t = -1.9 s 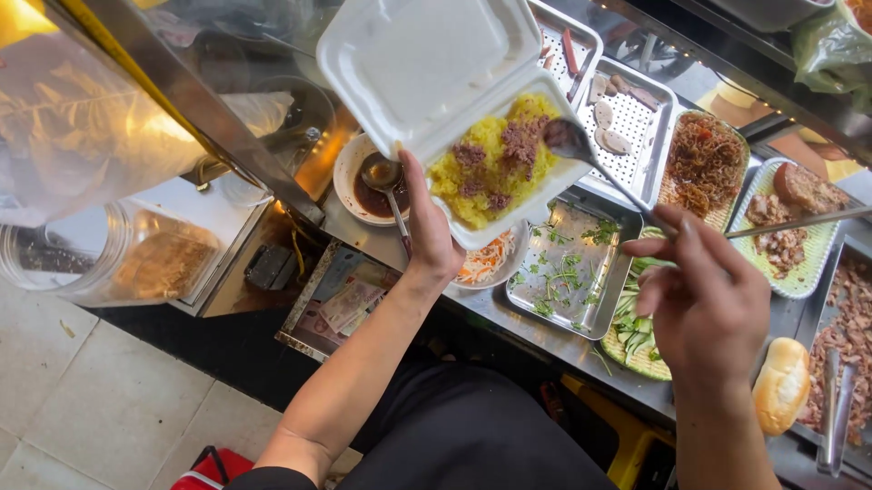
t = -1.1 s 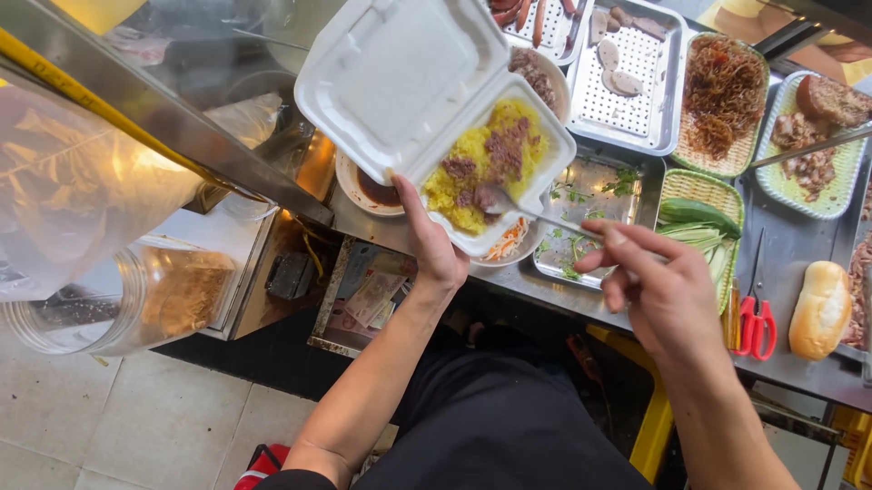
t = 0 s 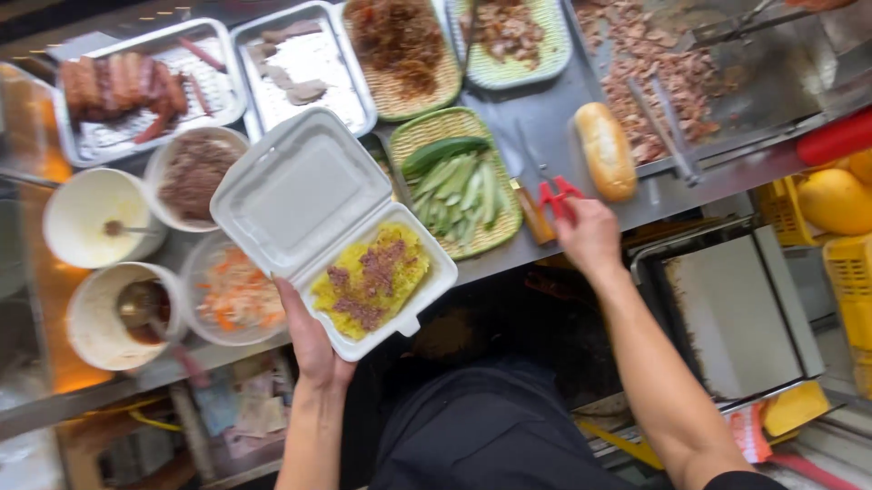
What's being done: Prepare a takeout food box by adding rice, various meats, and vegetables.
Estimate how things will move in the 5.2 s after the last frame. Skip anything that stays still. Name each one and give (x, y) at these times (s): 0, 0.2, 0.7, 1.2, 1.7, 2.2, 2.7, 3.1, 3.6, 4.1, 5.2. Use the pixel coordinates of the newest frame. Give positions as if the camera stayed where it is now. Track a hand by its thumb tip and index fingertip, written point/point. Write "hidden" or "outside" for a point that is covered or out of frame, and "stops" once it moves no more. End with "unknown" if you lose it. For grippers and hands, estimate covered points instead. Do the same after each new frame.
white foam takeout box: (334, 234) (429, 209) (479, 258) (518, 225) (550, 180) (550, 187) (544, 170) (541, 161) stops
red-handled scissors: (548, 180) (554, 187) (526, 201) (599, 187) (627, 217) (601, 212) (604, 199) (617, 190) (601, 244) (606, 243) (582, 256)
cucumber strip: hidden hidden hidden hidden hidden hidden hidden (471, 215) (470, 214) (557, 201) (556, 195)
left hand: (277, 278)/(315, 239) (368, 258)/(395, 222) (418, 313)/(431, 269) (464, 248)/(493, 226) (503, 209)/(498, 211) (480, 181)/(465, 183) (517, 229)/(510, 218) (488, 224)/(477, 215) (471, 224)/(463, 214) (534, 214)/(534, 210) (539, 204)/(535, 209)
right hand: (560, 217)/(565, 199) (567, 229)/(576, 181) (543, 224)/(552, 200) (608, 215)/(625, 195) (637, 247)/(651, 221) (618, 240)/(622, 211) (603, 220)/(609, 200) (612, 211)/(622, 193) (603, 259)/(613, 233) (636, 250)/(603, 254) (612, 263)/(584, 273)

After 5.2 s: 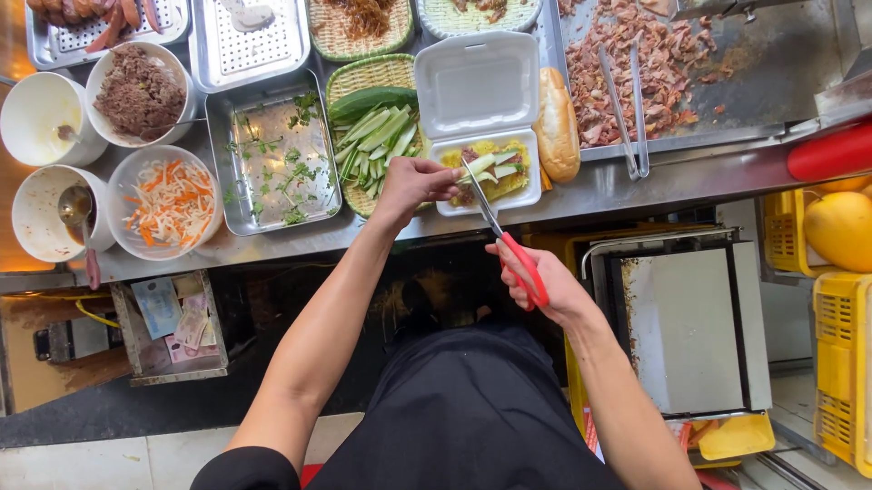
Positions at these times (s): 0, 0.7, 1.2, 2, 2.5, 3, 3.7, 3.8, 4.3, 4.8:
white foam takeout box: (480, 129) (480, 127) (434, 109) (194, 196) outside (10, 338) (28, 256) (40, 240) (20, 283) (12, 317)
red-handled scissors: (501, 237) (554, 184) (527, 174) (474, 172) stops
metal tongs: (624, 110) (624, 110) (624, 110) (633, 93) (271, 175) (157, 207) (71, 176) (76, 230) (139, 185) (156, 170)
cucumber strip: (480, 167) (483, 169) (439, 158) (246, 238) (57, 395) (58, 363) (60, 289) (72, 284) (60, 326) (56, 343)
bunch of pickled carrot and radish shreds: hidden hidden hidden hidden hidden (93, 239) outside outside (63, 306) (69, 337)
left hand: (457, 173)/(457, 178) (434, 156)/(433, 173) (383, 149)/(403, 140) (170, 269)/(205, 217) outside/(8, 395) outside/(27, 363) outside/(40, 279) outside/(48, 269) outside/(36, 309) outside/(26, 338)
right hand: (508, 248)/(487, 254) (531, 190)/(545, 180) (498, 180)/(500, 172) (606, 136)/(651, 121) (284, 210)/(276, 172) (146, 229)/(143, 208) (51, 213)/(17, 178) (72, 261)/(27, 242) (132, 229)/(121, 183) (156, 193)/(147, 175)

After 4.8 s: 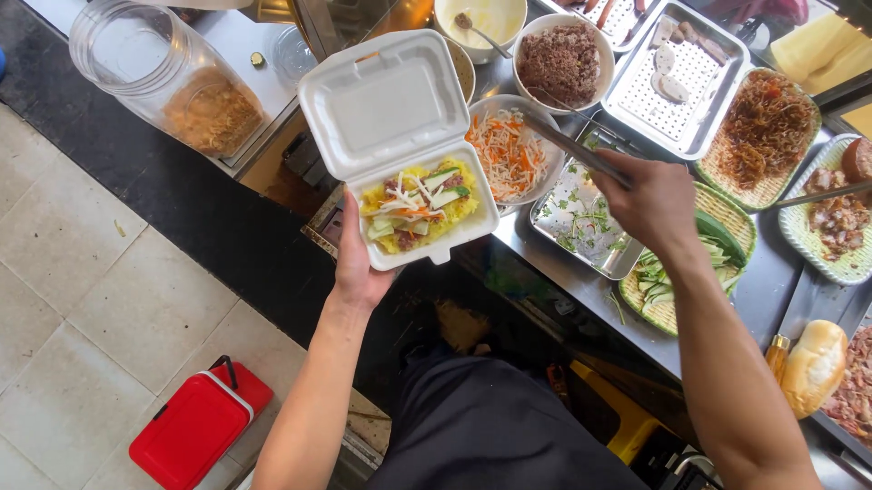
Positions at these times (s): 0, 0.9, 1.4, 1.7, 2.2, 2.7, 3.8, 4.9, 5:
white foam takeout box: (399, 152) (656, 167) outside outside outside outside outside (805, 234) (777, 229)
metal tongs: (575, 147) (814, 320) outside outside outside outside outside outside (867, 319)
bunch of pickled carrot and radish shreds: (411, 201) (632, 223) (832, 340) (842, 351) (843, 346) (864, 323) hidden hidden hidden
portion of shredded roast meat: hidden hidden hidden outside outside outside outside (796, 288) (766, 280)
left hand: (347, 195)/(390, 175) (590, 182)/(631, 185) (837, 297)/(844, 302) (854, 310)/(852, 316) (847, 299)/(846, 309) (851, 278)/(851, 295) outside (747, 248)/(761, 249) (718, 242)/(737, 238)
right hand: (594, 177)/(594, 157) (811, 383)/(845, 353) outside outside outside outside outside outside outside

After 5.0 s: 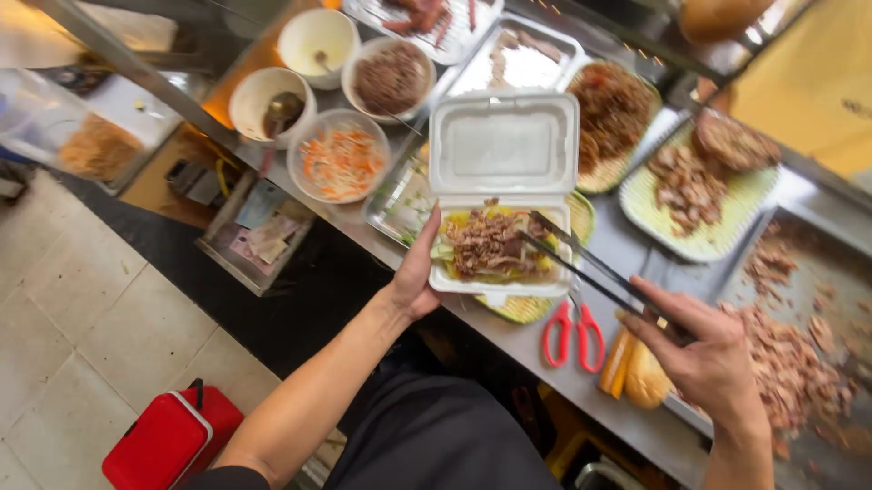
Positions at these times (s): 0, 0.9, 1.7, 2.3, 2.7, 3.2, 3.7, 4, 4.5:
white foam takeout box: (503, 195) (254, 59) (273, 56) (474, 186) (535, 186) (533, 246) (526, 253) stops
metal tongs: (599, 275) (442, 43) (436, 30) (587, 220) (620, 273) (625, 297) (611, 323) (575, 329) (672, 349)
portion of shredded roast meat: (490, 242) (243, 94) (263, 93) (454, 221) (515, 221) (513, 282) (507, 286) stops
bunch of red sausage strips: (415, 25) (415, 25) (417, 16) (559, 158) (597, 215) (602, 237) (583, 254) (523, 266) (511, 272)
left hand: (437, 208)/(482, 208) (199, 81)/(247, 77) (217, 73)/(264, 75) (415, 180)/(454, 193) (481, 178)/(503, 199) (477, 244)/(492, 257) (471, 239)/(471, 270) (476, 226)/(475, 219) (505, 256)/(505, 252)
right hand: (631, 325)/(636, 282) (444, 59)/(455, 50) (435, 47)/(450, 40) (588, 251)/(606, 233) (621, 307)/(636, 295) (626, 329)/(640, 315) (617, 362)/(634, 344) (592, 365)/(605, 336) (648, 386)/(671, 362)

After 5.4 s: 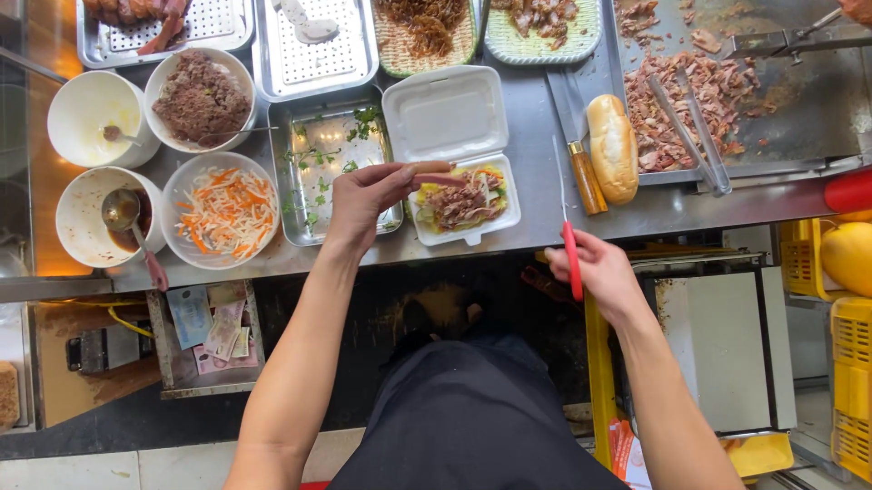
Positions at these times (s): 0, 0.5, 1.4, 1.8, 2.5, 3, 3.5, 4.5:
white foam takeout box: (452, 158) (452, 158) (452, 158) (452, 158) (454, 156) (432, 143) (503, 98) (502, 131)
red-handled scissors: (567, 229) (498, 257) (486, 266) (552, 228) (542, 174) (549, 160) (541, 196) (541, 196)
red squeeze bottle: (849, 192) (849, 192) (849, 192) (849, 192) (849, 192) (849, 192) (849, 192) (704, 176)
portion of shredded roast meat: (461, 201) (461, 201) (461, 201) (461, 201) (467, 199) (444, 193) (512, 150) (502, 188)
bunch of red sausage strips: (431, 174) (457, 191) (454, 198) (459, 195) (460, 185) (436, 176) (522, 127) (499, 164)
left hand: (405, 171)/(409, 167) (432, 189)/(436, 186) (440, 192)/(433, 187) (403, 215)/(405, 223) (407, 187)/(421, 202) (372, 173)/(415, 160) (441, 128)/(480, 117) (439, 159)/(501, 147)
right hand: (550, 255)/(552, 241) (505, 262)/(481, 273) (494, 272)/(470, 279) (528, 235)/(526, 225) (527, 178)/(517, 184) (534, 168)/(523, 173) (628, 176)/(638, 155) (641, 199)/(732, 128)

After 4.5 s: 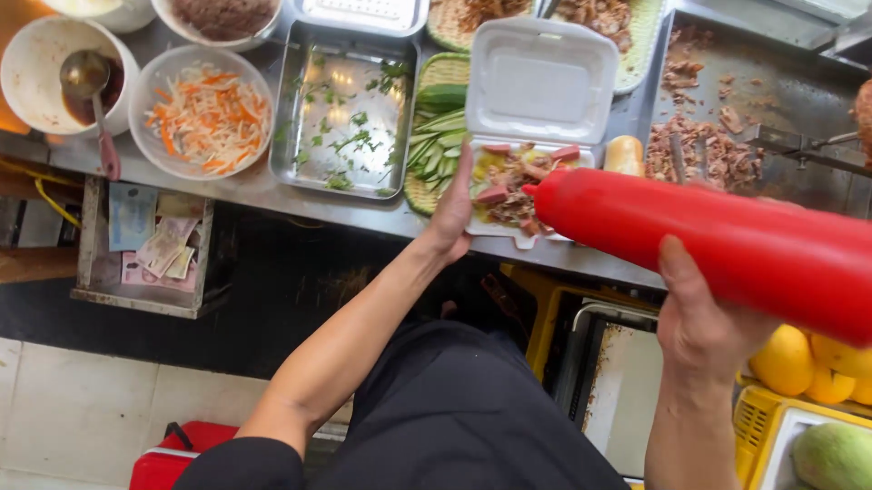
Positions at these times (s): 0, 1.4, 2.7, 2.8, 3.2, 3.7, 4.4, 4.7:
white foam takeout box: (534, 136) (522, 155) (710, 144) (702, 139) (596, 118) (327, 113) (101, 83) outside
metal tongs: (689, 157) (689, 157) (689, 157) (689, 157) (733, 187) (432, 271) outside outside
red squeeze bottle: (715, 248) (731, 296) (797, 299) (776, 294) (776, 294) (776, 294) hidden hidden
portion of shredded roast meat: (514, 193) (505, 215) (683, 207) (680, 201) (601, 177) (375, 156) (159, 146) (14, 71)
bunch of red sausage strips: (522, 169) (506, 197) (704, 194) (705, 183) (615, 161) (356, 145) (112, 127) outside
left hand: (465, 141)/(527, 152) (445, 165)/(498, 175) (639, 150)/(665, 158) (633, 148)/(659, 147) (521, 149)/(568, 132) (268, 166)/(332, 123) (24, 146)/(112, 88) outside
right hand: (664, 251)/(775, 212) (687, 284)/(780, 258) (841, 305)/(762, 283) (832, 314)/(789, 282) (721, 228)/(722, 232) (463, 317)/(462, 269) (322, 84)/outside outside

